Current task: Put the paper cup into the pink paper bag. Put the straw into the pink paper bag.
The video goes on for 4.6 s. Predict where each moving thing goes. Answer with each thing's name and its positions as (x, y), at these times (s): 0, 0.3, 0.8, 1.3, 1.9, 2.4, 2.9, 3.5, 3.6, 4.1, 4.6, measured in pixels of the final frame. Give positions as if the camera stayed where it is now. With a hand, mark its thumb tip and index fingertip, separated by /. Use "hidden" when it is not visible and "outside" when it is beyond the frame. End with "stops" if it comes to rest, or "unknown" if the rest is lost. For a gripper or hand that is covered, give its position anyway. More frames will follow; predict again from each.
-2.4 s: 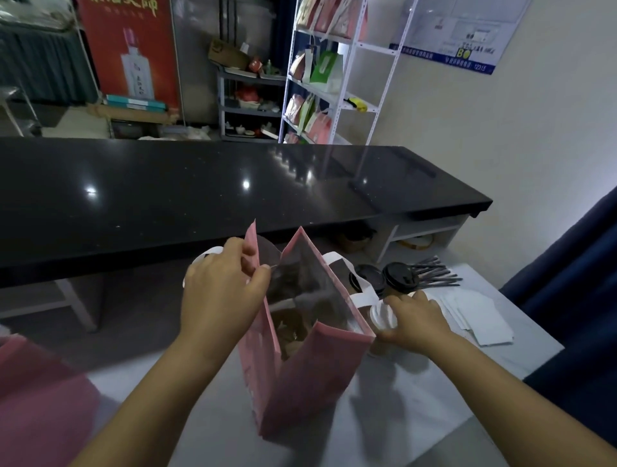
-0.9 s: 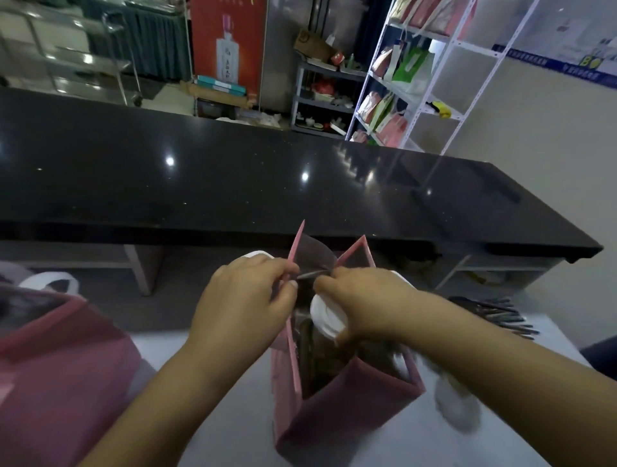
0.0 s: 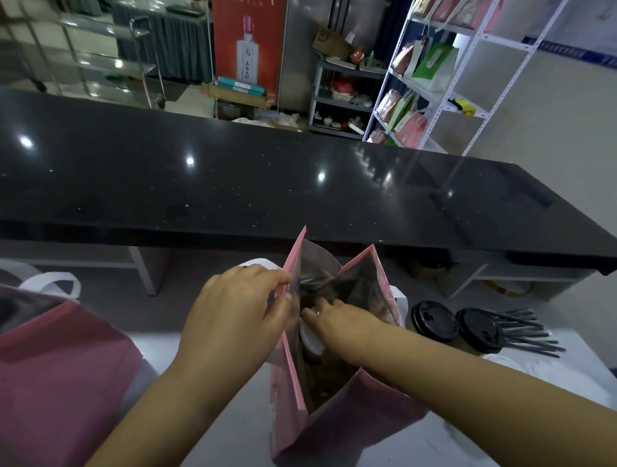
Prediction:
pink paper bag with white handles: (339, 371) (337, 370) (326, 365) (332, 364) (335, 379) (345, 366) (351, 373) (333, 359) (302, 358) stops
paper cup with white lid: (313, 339) (328, 337) (334, 333) stops
paper cup with black lid: (432, 324) (432, 324) (441, 336) (446, 319) (379, 382) (328, 411) (326, 411) hidden hidden hidden hidden
left hand: (282, 296)/(292, 279) (292, 296)/(303, 292) (358, 345)/(338, 301) (380, 428)/(348, 294) (363, 450)/(325, 298) (340, 463)/(306, 306) (335, 444)/(303, 297) (457, 418)/(433, 353) (520, 395)/(491, 349) (563, 340)/(548, 320) (527, 322)/(509, 308)
right hand: (326, 354)/(305, 312) (314, 326)/(312, 302) (434, 354)/(416, 296) (437, 326)/(425, 282) (375, 385)/(339, 308) (338, 427)/(304, 358) (344, 423)/(309, 372) (422, 290)/(419, 291) (469, 297)/(469, 298) (533, 345)/(525, 340) (522, 332)/(514, 329)

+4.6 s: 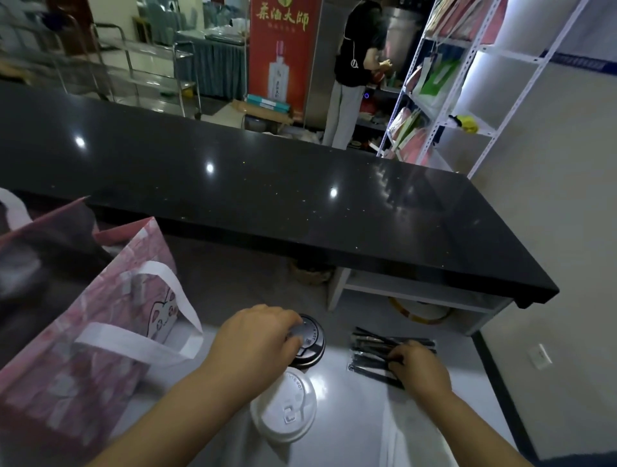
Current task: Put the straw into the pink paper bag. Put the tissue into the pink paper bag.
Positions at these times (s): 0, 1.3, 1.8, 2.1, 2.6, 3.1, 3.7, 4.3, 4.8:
pink paper bag with white handles: (82, 337) (82, 337) (107, 358) (104, 354) (109, 349) (125, 305) stops
black wrapped straw: (381, 354) (61, 258) (15, 312) (60, 349) hidden hidden hidden hidden hidden
white tissue: (415, 433) (415, 433) (415, 433) (415, 433) (415, 433) (415, 433) (415, 433) outside outside
left hand: (302, 327)/(302, 311) (31, 248)/outside outside outside outside (288, 394)/(304, 354) (400, 457)/(412, 420) (402, 453)/(422, 457) outside/(454, 465)
right hand: (389, 360)/(386, 356) (112, 281)/(89, 290) outside (50, 309)/(79, 282) (54, 236)/(48, 247) (373, 364)/(364, 375) outside/(422, 431) outside outside/(476, 460)

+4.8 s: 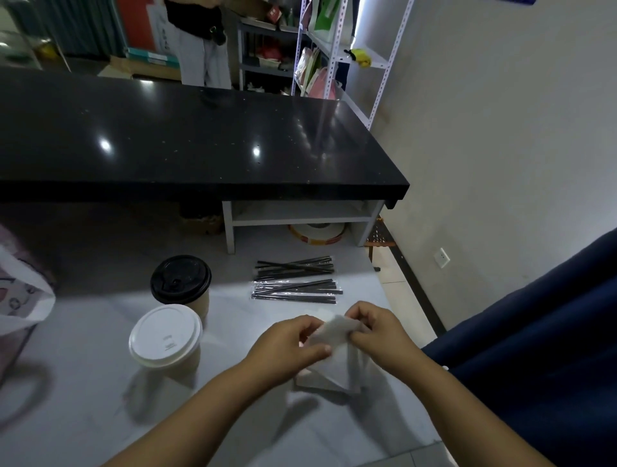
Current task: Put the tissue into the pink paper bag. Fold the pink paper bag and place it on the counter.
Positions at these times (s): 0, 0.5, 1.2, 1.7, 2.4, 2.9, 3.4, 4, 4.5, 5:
pink paper bag with white handles: (17, 299) (17, 299) outside outside outside outside outside outside outside outside
white tissue: (335, 351) (170, 285) outside outside outside hidden hidden hidden hidden hidden
left hand: (328, 349)/(327, 338) (136, 274)/(136, 283) outside outside outside outside outside outside outside outside
right hand: (351, 333)/(343, 329) (188, 264)/(189, 261) outside outside outside outside outside outside outside outside

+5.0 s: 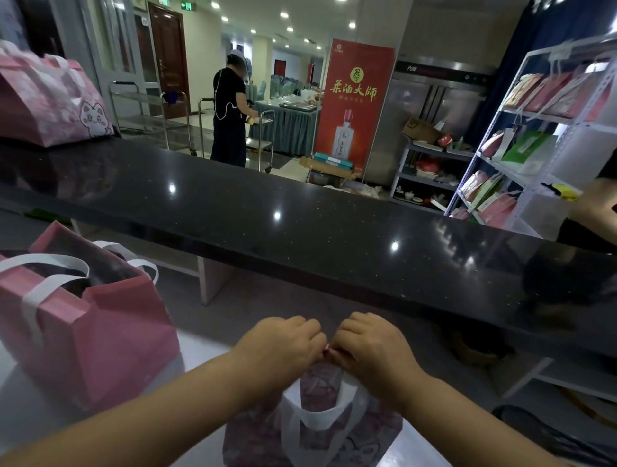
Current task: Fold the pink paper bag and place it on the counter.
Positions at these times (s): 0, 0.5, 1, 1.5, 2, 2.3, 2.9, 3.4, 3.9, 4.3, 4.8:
pink paper bag with white handles: (314, 409) (315, 410) (302, 418) outside outside outside hidden hidden hidden outside outside
left hand: (319, 349)/(304, 356) (318, 343)/(295, 349) (282, 347)/(269, 354) (249, 402)/(251, 371) outside outside unknown
right hand: (322, 349)/(338, 351) (334, 342)/(357, 349) (360, 306)/(361, 320) (343, 363)/(348, 351) outside outside outside unknown

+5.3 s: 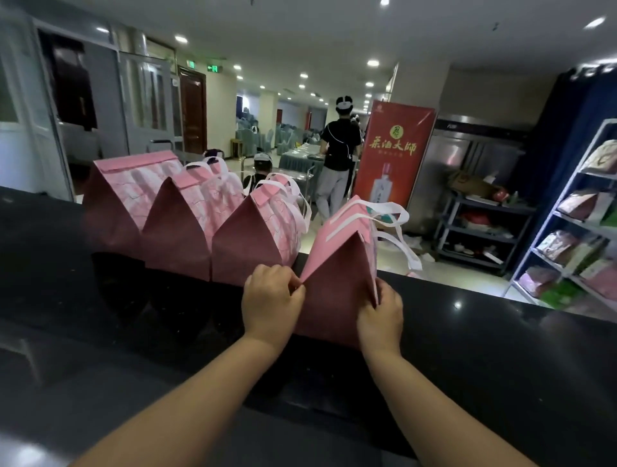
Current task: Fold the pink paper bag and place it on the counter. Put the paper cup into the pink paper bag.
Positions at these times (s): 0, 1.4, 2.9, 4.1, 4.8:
pink paper bag with white handles: (339, 279) (311, 235) stops
left hand: (297, 295)/(292, 295) outside unknown
right hand: (363, 290)/(372, 278) outside unknown

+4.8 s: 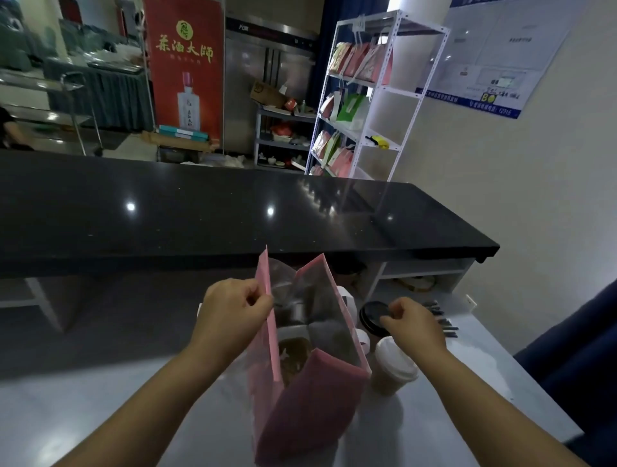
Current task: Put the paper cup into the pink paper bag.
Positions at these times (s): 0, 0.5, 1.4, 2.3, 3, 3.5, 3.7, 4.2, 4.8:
pink paper bag with white handles: (308, 366) (315, 362) (305, 364) (302, 346) (310, 360) (320, 357) (317, 355) (309, 367) (300, 350)
paper cup with white lid: (393, 366) (403, 371) (290, 327) (270, 332) (285, 328) stops
paper cup with black lid: (375, 323) (375, 323) (375, 323) (375, 323) (375, 323) (373, 327) (372, 313) (311, 274) (273, 376)
left hand: (266, 295)/(261, 313) (288, 288)/(280, 310) (253, 296)/(241, 320) (248, 295)/(240, 317) (281, 301)/(282, 263) (308, 342)/(298, 288) (300, 355)/(294, 283) (289, 390)/(279, 284) (270, 418)/(277, 301)
right hand: (382, 316)/(388, 312) (384, 358)/(406, 336) (280, 338)/(275, 298) (276, 336)/(266, 310) (285, 260)/(285, 267) (371, 327)/(375, 300) (367, 312)/(380, 289) (309, 289)/(318, 242) (285, 388)/(261, 345)

